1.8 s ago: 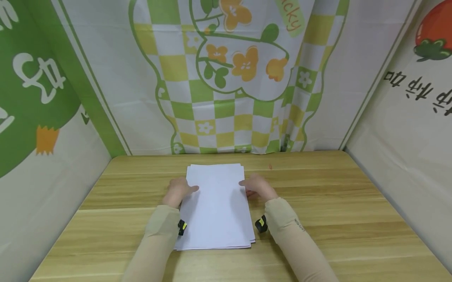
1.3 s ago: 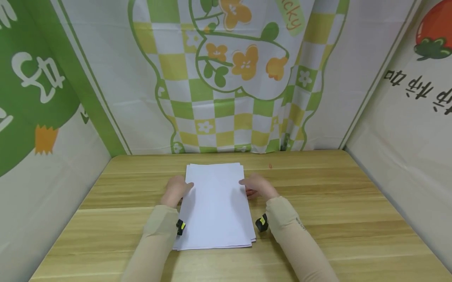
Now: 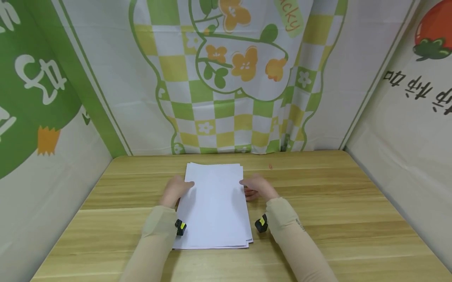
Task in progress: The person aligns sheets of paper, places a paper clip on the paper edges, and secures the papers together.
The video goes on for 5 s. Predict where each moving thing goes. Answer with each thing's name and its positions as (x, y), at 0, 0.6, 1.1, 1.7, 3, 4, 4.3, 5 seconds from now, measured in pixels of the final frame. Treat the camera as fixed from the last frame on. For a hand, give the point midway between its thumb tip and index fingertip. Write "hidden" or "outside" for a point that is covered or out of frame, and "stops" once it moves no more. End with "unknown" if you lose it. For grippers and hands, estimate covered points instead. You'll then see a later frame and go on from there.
left hand: (184, 185) (184, 184) (183, 182) (182, 182) (183, 181) (178, 178) stops

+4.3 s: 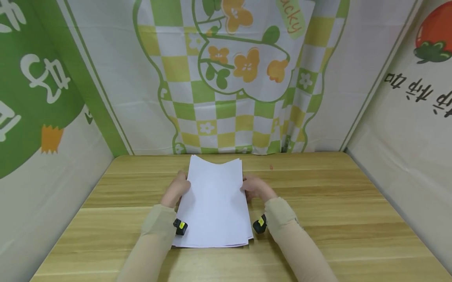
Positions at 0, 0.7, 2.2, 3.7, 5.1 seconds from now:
stack of white paper sheets: (215, 203) (212, 199) (215, 184) (215, 170) (214, 162)
left hand: (180, 178) (178, 177) (180, 170) (180, 161) (179, 158)
right hand: (234, 186) (234, 183) (238, 170) (236, 161) (236, 157)

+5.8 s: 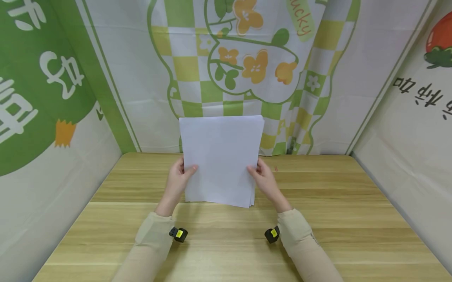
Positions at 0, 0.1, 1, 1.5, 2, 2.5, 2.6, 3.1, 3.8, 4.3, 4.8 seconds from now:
left hand: (190, 159) (190, 160) (194, 169) stops

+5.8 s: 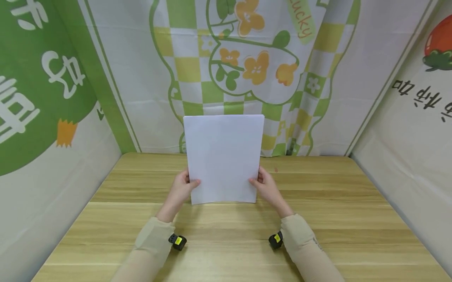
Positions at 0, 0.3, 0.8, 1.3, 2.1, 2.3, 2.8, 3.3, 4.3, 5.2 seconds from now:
left hand: (194, 174) (194, 174) (194, 173) (194, 172) (197, 171) (196, 171) (197, 171) (198, 170) (197, 166) (198, 163)
right hand: (244, 172) (244, 174) (244, 174) (244, 174) (243, 170) (244, 170) (245, 169) (246, 168) (247, 162) (249, 160)

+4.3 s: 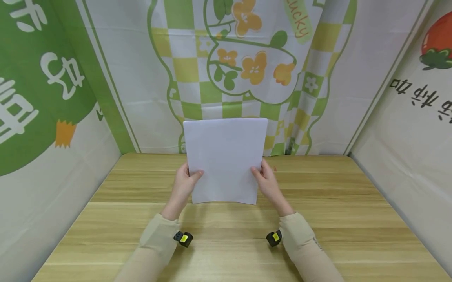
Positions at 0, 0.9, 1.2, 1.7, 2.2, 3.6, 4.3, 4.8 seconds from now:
left hand: (196, 165) (196, 163) (195, 160) (195, 158) (194, 157) (193, 151) (191, 143) (191, 142)
right hand: (245, 162) (247, 160) (247, 158) (247, 157) (247, 155) (249, 151) (251, 146) (252, 145)

